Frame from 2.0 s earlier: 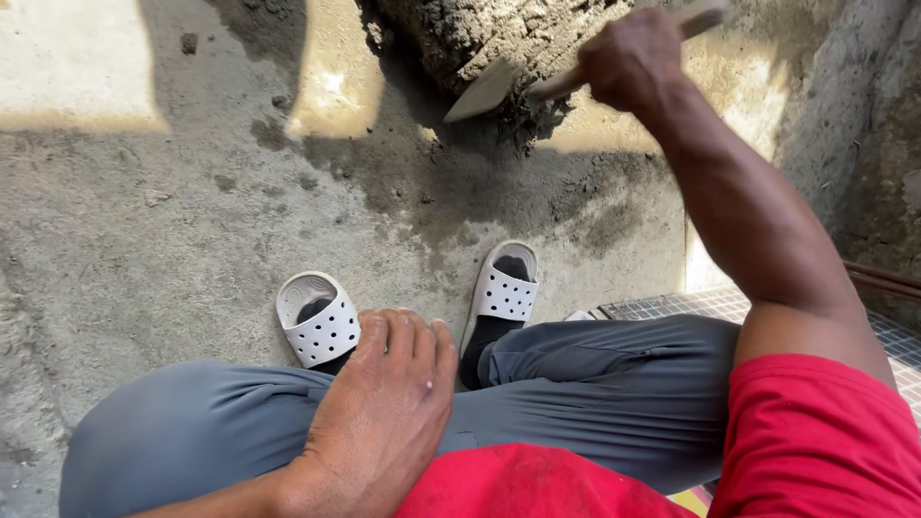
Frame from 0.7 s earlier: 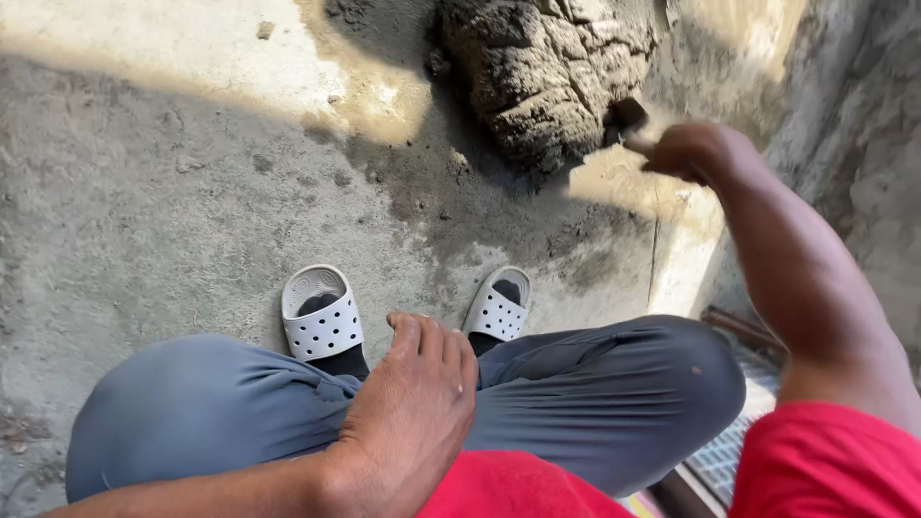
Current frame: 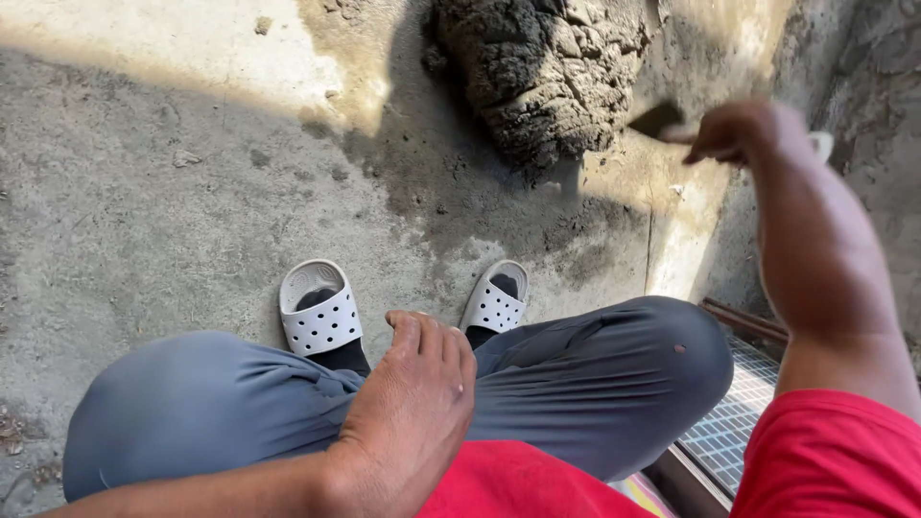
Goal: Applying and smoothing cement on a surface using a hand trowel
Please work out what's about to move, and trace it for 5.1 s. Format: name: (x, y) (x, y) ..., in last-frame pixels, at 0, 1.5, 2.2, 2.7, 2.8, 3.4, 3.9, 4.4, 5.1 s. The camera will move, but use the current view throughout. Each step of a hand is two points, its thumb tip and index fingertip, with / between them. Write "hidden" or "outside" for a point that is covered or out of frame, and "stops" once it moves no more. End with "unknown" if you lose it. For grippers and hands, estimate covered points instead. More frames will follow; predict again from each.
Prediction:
wooden-handled metal trowel: (679, 131) (665, 153) (752, 124) (593, 115) (525, 197) (578, 93) (498, 157) (361, 44) (537, 24)
left hand: (441, 396)/(435, 335) (437, 363)/(435, 305) (449, 343)/(456, 288) (453, 380)/(446, 320) (453, 373)/(446, 316) (477, 342)/(474, 290) (462, 9)/outside (463, 69)/(454, 60) outside
right hand: (674, 140)/(699, 167) (662, 167)/(655, 200) (782, 62)/(746, 86) (581, 172)/(580, 181) (536, 234)/(543, 245) (577, 118)/(571, 138) (494, 182)/(509, 212) (345, 93)/(347, 95) (558, 7)/(512, 33)

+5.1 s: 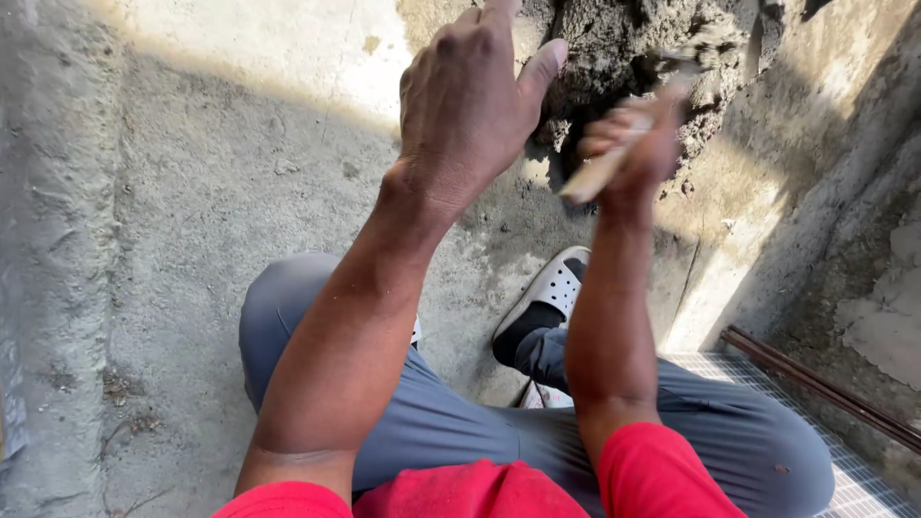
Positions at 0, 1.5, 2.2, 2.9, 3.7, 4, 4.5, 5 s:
wooden-handled metal trowel: (655, 108) (619, 186) (616, 100) (595, 230) (767, 235) (691, 267) (725, 181) (729, 213)
left hand: (549, 54)/outside (576, 38)/outside (597, 43)/(571, 39) (537, 70)/(516, 35) (573, 115)/(549, 80) (568, 123)/(545, 86) (555, 122)/(533, 85) (565, 123)/(545, 86)
right hand: (679, 98)/(627, 110) (618, 193)/(608, 231) (624, 94)/(599, 128) (602, 254)/(624, 272) (782, 222)/(741, 235) (682, 262)/(674, 274) (725, 179)/(688, 192) (715, 213)/(697, 221)

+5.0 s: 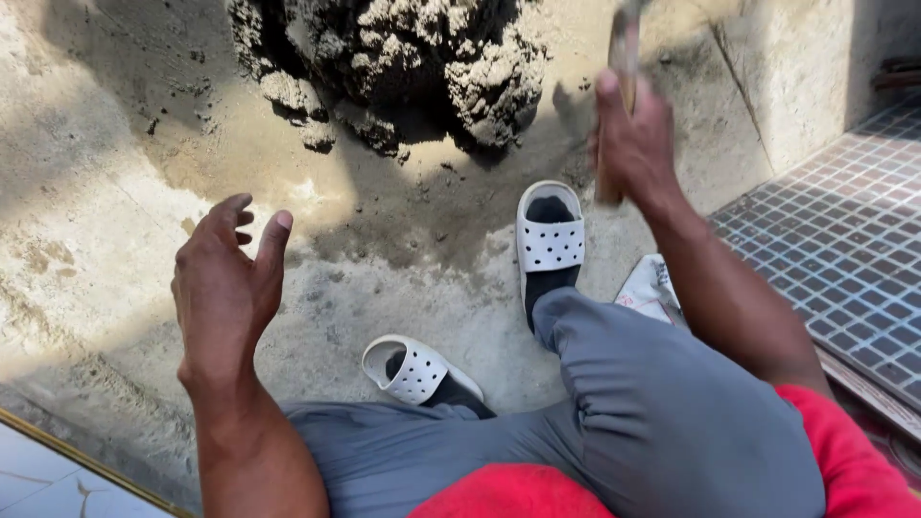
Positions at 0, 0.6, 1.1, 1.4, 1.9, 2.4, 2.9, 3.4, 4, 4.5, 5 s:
wooden-handled metal trowel: (623, 50) (563, 56) (539, 164) (531, 197) (577, 182) (652, 158) (517, 90) (480, 111) (433, 137) (533, 129) (351, 170)
left hand: (284, 218)/(244, 197) (285, 240)/(239, 217) (293, 241)/(246, 220) (293, 233)/(247, 212) (297, 241)/(249, 216) (308, 235)/(265, 207) (293, 252)/(246, 227) (302, 248)/(257, 221) (290, 262)/(241, 235) (293, 265)/(248, 239) (285, 282)/(237, 260)
right hand: (597, 75)/(595, 91) (567, 63)/(538, 84) unknown

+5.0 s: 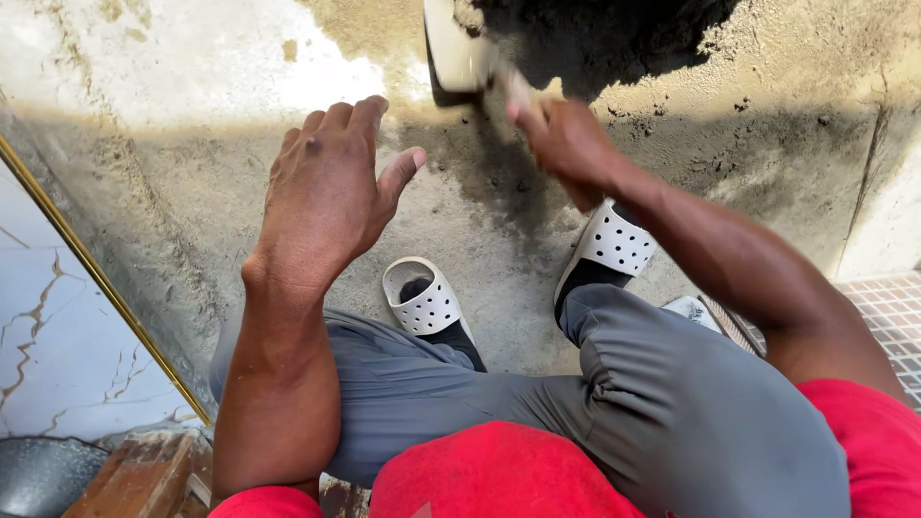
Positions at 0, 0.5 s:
wooden-handled metal trowel: (497, 75) (738, 95)
left hand: (417, 150)/(375, 103) (399, 174)/(357, 125)
right hand: (515, 109)/(526, 130) outside

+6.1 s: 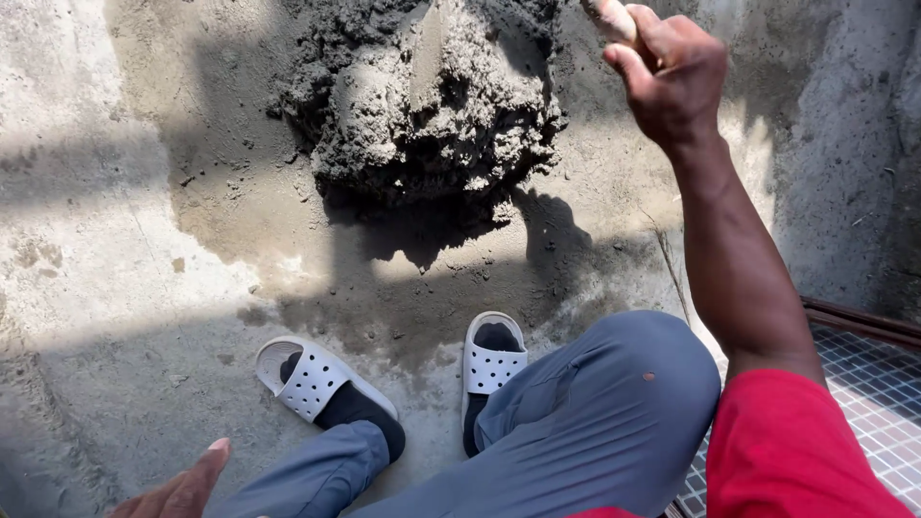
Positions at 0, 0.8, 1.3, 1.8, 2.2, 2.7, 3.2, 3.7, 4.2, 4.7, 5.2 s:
wooden-handled metal trowel: (612, 17) outside (560, 97) (537, 81) (599, 190) (558, 176) (571, 93) (590, 115) (587, 172) (538, 121) (500, 102)
right hand: (611, 39)/(625, 4) outside/(598, 37) (611, 104)/(609, 71) (562, 105)/(583, 107) (617, 206)/(630, 213) (551, 195)/(550, 225) (606, 124)/(588, 93) (597, 130)/(593, 143) (589, 192)/(582, 209) (571, 158)/(573, 123) (517, 119)/(528, 109)

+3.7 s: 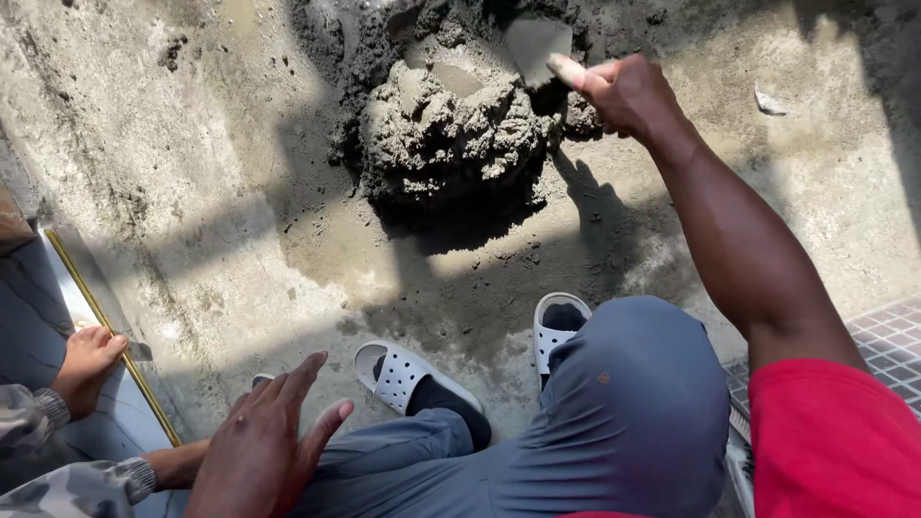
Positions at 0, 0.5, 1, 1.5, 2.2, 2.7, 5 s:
wooden-handled metal trowel: (561, 66) (596, 125) (501, 85) (478, 83) (656, 46) outside outside
left hand: (347, 404)/(319, 357) (329, 429)/(297, 378) (341, 418)/(311, 366) (349, 421)/(324, 363) (334, 436)/(304, 387) (343, 372)/(315, 328) (471, 344)/(481, 333)
right hand: (569, 76)/(578, 92) (602, 143)/(604, 163) (542, 107)/(534, 76) (492, 92)/(508, 82) (659, 63)/(673, 67) (559, 28)/outside outside

